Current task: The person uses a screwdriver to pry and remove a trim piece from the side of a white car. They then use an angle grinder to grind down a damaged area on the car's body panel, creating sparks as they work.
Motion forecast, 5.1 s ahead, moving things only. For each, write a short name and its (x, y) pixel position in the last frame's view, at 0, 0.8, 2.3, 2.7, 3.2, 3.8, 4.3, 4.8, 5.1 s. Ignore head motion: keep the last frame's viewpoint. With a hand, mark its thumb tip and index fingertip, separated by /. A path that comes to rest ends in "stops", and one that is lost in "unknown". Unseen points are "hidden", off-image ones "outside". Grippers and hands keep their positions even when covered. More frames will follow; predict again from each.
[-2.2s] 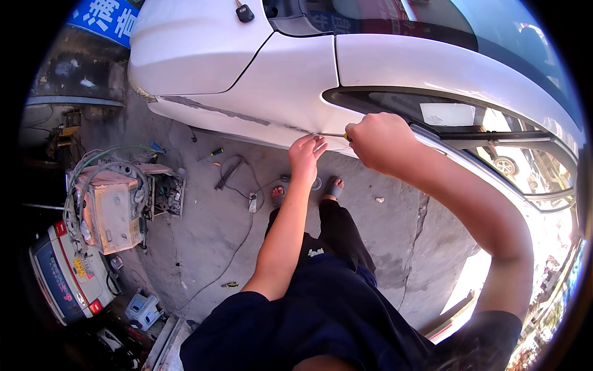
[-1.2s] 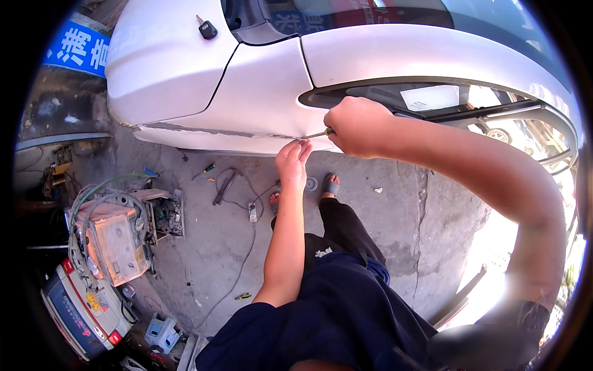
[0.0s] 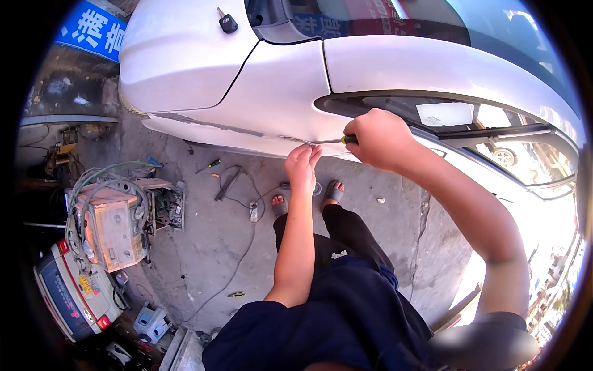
yellow and black screwdriver: (343, 140) (350, 137) (355, 129) (358, 125) (361, 125) (361, 134) (358, 146) (351, 140) (350, 142)
left hand: (307, 149)/(310, 145) (310, 145)/(313, 145) (272, 184)/(274, 181) (311, 159)/(308, 155) (322, 134)/(317, 134) (321, 135)/(317, 136) (317, 143)/(314, 139) (322, 141)/(316, 138) (325, 141)/(317, 139)
right hand: (356, 146)/(356, 140) (363, 143)/(362, 137) (366, 130)/(366, 116) (366, 130)/(376, 118) (372, 129)/(376, 116) (372, 139)/(376, 129) (368, 154)/(381, 148) (359, 147)/(373, 140) (359, 149)/(372, 141)

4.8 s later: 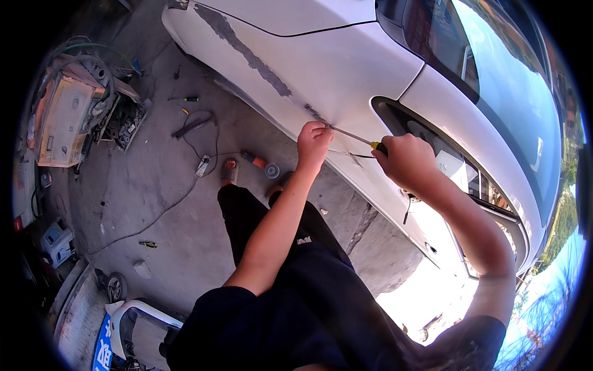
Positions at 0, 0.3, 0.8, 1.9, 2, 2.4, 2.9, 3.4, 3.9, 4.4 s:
yellow and black screwdriver: (372, 145) (371, 145) (374, 134) (347, 151) (351, 155) (366, 168) (361, 155) (364, 142) (368, 139) (368, 140)
small chrome emblem trim piece: (326, 124) (326, 124) (327, 126) (304, 141) (301, 146) (293, 152) hidden hidden hidden hidden
left hand: (330, 131)/(325, 125) (332, 132)/(325, 126) (329, 132)/(322, 127) (298, 143)/(298, 141) (293, 147)/(294, 145) (290, 140)/(294, 143) (309, 124)/(312, 126) (315, 120)/(318, 123) (307, 118)/(315, 122) (305, 119)/(313, 122)
right hand: (378, 154)/(390, 155) (377, 155)/(389, 156) (387, 143)/(393, 138) (356, 163)/(369, 161) (356, 168)/(368, 166) (369, 181)/(377, 179) (371, 170)/(376, 167) (378, 158)/(381, 156) (383, 153)/(385, 146) (376, 152)/(384, 149)

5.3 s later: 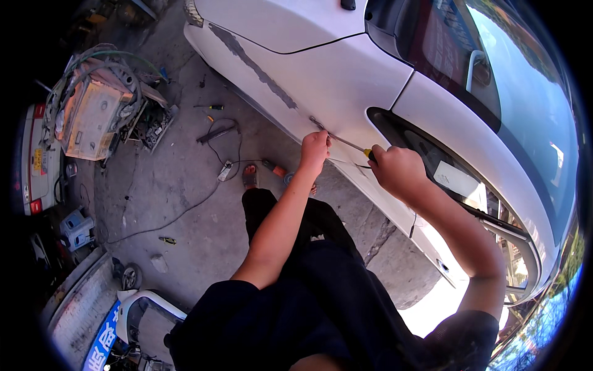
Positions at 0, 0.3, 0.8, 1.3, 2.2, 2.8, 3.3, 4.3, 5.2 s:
yellow and black screwdriver: (366, 152) (369, 154) (368, 151) (371, 148) (370, 162) (369, 158) (363, 151) (357, 192) (322, 232)
left hand: (326, 131)/(329, 139) (328, 131)/(330, 139) (327, 131)/(330, 138) (325, 129)/(327, 141) (325, 130)/(327, 143) (325, 130)/(321, 144) (324, 131)/(320, 145) (313, 133)/(303, 132) (239, 174)/(253, 181)
right hand: (374, 163)/(383, 160) (374, 167)/(385, 167) (375, 162)/(383, 159) (380, 160)/(385, 154) (374, 172)/(381, 168) (375, 170)/(383, 169) (371, 163)/(380, 165) (361, 203)/(367, 202) (321, 243)/(327, 239)

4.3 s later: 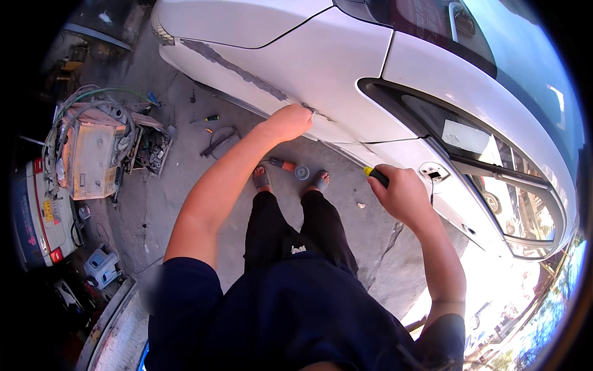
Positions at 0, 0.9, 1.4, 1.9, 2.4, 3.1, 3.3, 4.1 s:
yellow and black screwdriver: (366, 170) (340, 218) (320, 205) (357, 144) (360, 130) (366, 127) (354, 130) (338, 140)
small chrome emblem trim piece: hidden (249, 171) (209, 184) (222, 191) (215, 218) hidden hidden hidden
left hand: (310, 120)/(300, 122) (242, 176)/(257, 180) (205, 166)/(214, 177) (221, 173)/(222, 188) (209, 203)/(212, 215) (282, 148)/(287, 156) (299, 125)/(306, 129) (318, 105)/(320, 111)
right hand: (373, 180)/(379, 178) (341, 230)/(347, 224) (320, 216)/(329, 207) (359, 160)/(367, 152) (367, 139)/(373, 137) (371, 138)/(378, 133) (360, 141)/(367, 138) (343, 158)/(349, 150)

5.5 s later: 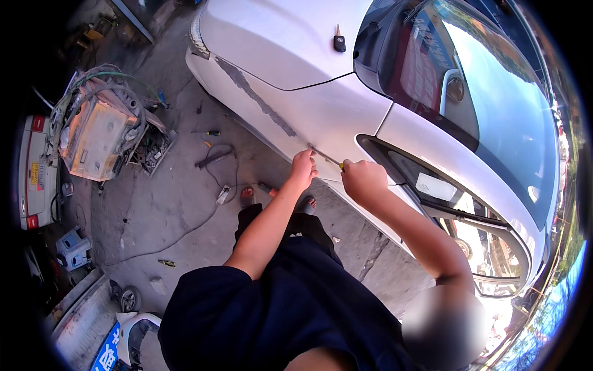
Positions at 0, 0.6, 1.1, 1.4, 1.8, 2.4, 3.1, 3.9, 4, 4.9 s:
yellow and black screwdriver: (340, 165) (340, 162) (323, 160) (348, 193) (347, 289) (305, 335) (312, 336) (344, 342) (346, 340) (398, 316)
small chrome emblem trim piece: hidden hidden hidden hidden hidden (297, 222) (395, 330) (434, 289) (434, 286) (386, 304)
left hand: (310, 149)/(314, 154) (309, 148)/(311, 154) (307, 147)/(311, 157) (309, 147)/(302, 151) (303, 147)/(299, 144) (298, 217)/(297, 224) (395, 327)/(399, 331) (437, 286)/(436, 288) (437, 284)/(436, 286) (389, 299)/(388, 303)
right hand: (346, 175)/(350, 173) (347, 170)/(350, 169) (332, 174)/(336, 174) (352, 203)/(358, 201) (346, 293)/(349, 294) (304, 333)/(301, 340) (312, 336)/(308, 335) (343, 343)/(339, 343) (345, 342)/(341, 343) (397, 316)/(396, 319)

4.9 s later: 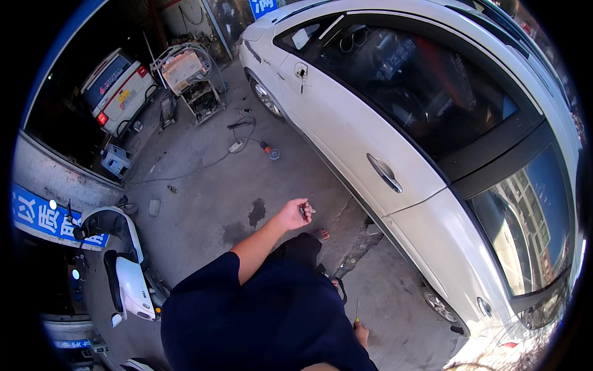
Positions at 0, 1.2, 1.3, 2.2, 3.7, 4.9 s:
yellow and black screwdriver: (357, 320) (271, 183) (277, 164) (265, 93) (264, 91) (269, 93)
left hand: (306, 199)/(304, 205) (249, 187)/(253, 190) (241, 186)/(245, 188) (206, 143)/(208, 145) (210, 134)/(211, 136) (270, 93)/(269, 99)
right hand: (354, 320)/(353, 326) (266, 190)/(275, 188) (272, 170)/(280, 169) (255, 98)/(269, 93) (251, 95)/(265, 95) (259, 100)/(270, 98)

